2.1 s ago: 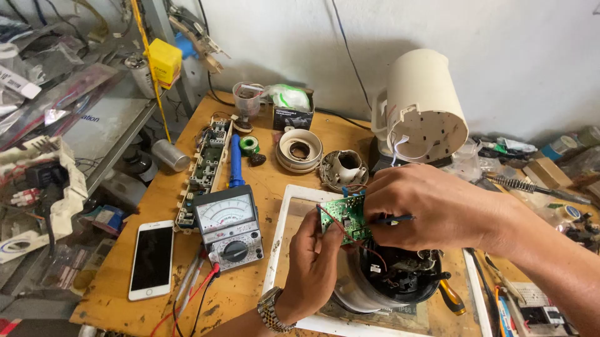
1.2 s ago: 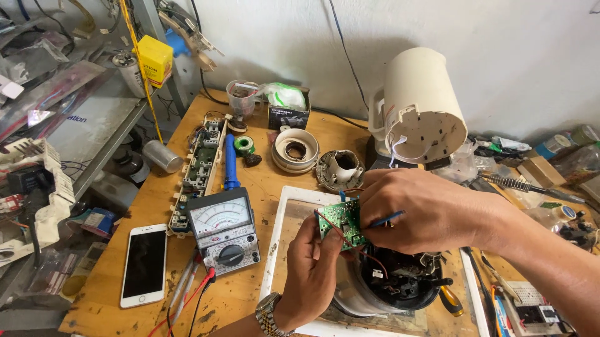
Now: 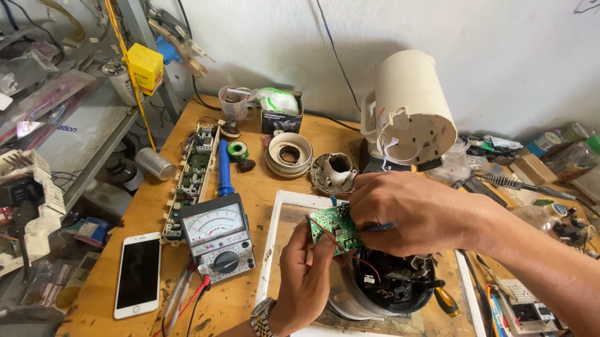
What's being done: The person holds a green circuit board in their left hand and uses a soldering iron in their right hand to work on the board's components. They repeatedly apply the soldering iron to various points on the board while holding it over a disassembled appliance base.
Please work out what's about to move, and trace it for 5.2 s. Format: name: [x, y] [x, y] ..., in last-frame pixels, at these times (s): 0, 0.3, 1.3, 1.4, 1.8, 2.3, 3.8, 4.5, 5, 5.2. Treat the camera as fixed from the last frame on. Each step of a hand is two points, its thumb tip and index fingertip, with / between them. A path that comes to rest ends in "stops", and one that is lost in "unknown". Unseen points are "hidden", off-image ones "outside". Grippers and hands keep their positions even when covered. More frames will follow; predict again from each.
right hand: [363, 237]/[382, 234] [361, 237]/[383, 237] [357, 236]/[379, 240] [358, 235]/[379, 237] [357, 234]/[377, 238] [351, 233]/[373, 241] [356, 232]/[378, 239] [362, 237]/[384, 241] stops

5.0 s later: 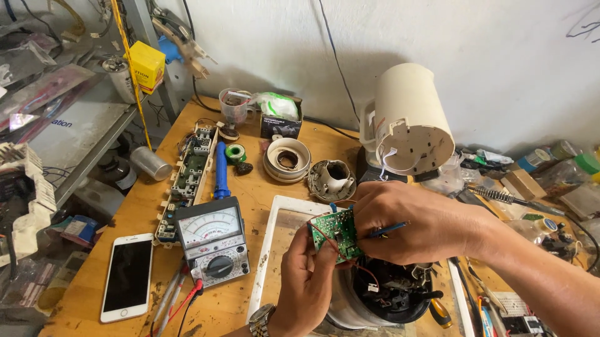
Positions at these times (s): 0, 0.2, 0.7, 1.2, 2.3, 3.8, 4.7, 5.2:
right hand: [358, 244]/[377, 250] [362, 244]/[383, 250] [359, 244]/[375, 252] [361, 245]/[380, 251] [360, 243]/[383, 251] [366, 236]/[384, 241] [367, 238]/[387, 239] [364, 239]/[393, 242]

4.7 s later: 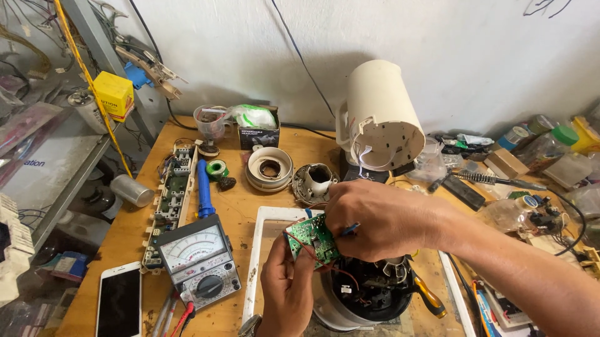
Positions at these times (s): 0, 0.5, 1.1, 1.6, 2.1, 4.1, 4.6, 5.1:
green circuit board: [312, 242] [313, 242] [312, 243] [312, 242] [313, 242] [317, 235] [313, 234] [323, 230]
left hand: [308, 249]/[311, 226] [307, 250]/[314, 238] [307, 248]/[310, 226] [308, 249]/[313, 233] [308, 250]/[310, 225] [305, 243]/[300, 217] [299, 247]/[271, 210] [309, 239]/[289, 196]

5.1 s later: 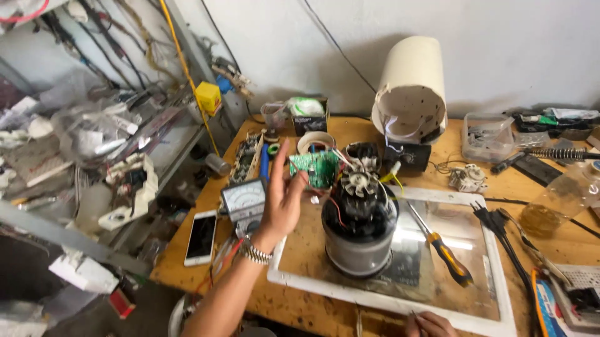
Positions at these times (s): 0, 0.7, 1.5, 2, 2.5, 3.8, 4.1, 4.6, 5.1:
green circuit board: [314, 169] [306, 178] [307, 164] [298, 158] [305, 169] [304, 172] stops
thin blue-handled tool: hidden hidden [302, 256] [324, 178] [329, 177] [328, 179] [329, 177] [334, 159] [321, 172]
left hand: [300, 174]/[287, 142] [299, 179]/[283, 146] [299, 175]/[307, 150] [299, 164]/[304, 129] [300, 175]/[301, 141] [300, 174]/[303, 149] [300, 175]/[305, 151] [300, 179]/[302, 151] [289, 199]/[295, 193]
right hand: [410, 313]/[415, 319] [415, 336]/[398, 319] [295, 228]/[300, 224] [307, 182]/[301, 174] [313, 183]/[310, 181] [311, 187]/[311, 189] [310, 189]/[310, 188] [304, 180]/[307, 175] [291, 200]/[287, 190]

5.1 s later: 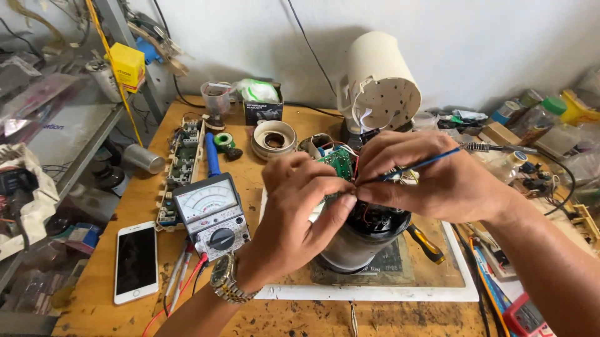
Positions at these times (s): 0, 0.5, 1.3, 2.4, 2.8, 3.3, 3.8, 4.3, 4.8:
thin blue-handled tool: [410, 167] [394, 209] [415, 225] [453, 201] [416, 192] [425, 219] [443, 179] [369, 166] [367, 165]
left hand: [352, 201]/[347, 193] [375, 221]/[375, 215] [393, 226]/[395, 225] [366, 198]/[369, 197] [339, 202]/[334, 200] [343, 209]/[344, 211] [265, 186]/[264, 183] [307, 186]/[310, 205] [305, 176]/[325, 178]
right hand: [362, 204]/[354, 191] [414, 195]/[406, 210] [422, 235]/[427, 226] [409, 219]/[388, 186] [362, 193]/[367, 192] [365, 222]/[344, 202] [371, 182]/[372, 170] [335, 172]/[342, 175] [339, 174]/[345, 181]

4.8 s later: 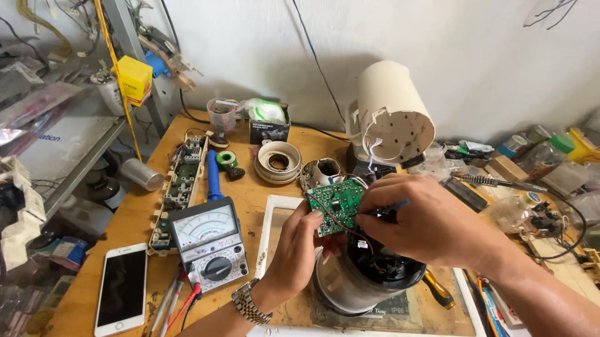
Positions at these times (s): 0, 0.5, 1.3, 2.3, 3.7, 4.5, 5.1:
thin blue-handled tool: [386, 209] [382, 204] [364, 209] [363, 206] [363, 207] [366, 209] [368, 207]
left hand: [316, 212]/[336, 215] [315, 221]/[327, 235] [310, 220]/[327, 231] [309, 219]/[328, 229] [310, 219]/[329, 230] [309, 221]/[321, 236] [310, 220]/[324, 233]
right hand: [355, 216]/[361, 223] [353, 218]/[365, 224] [359, 215]/[377, 225] stops

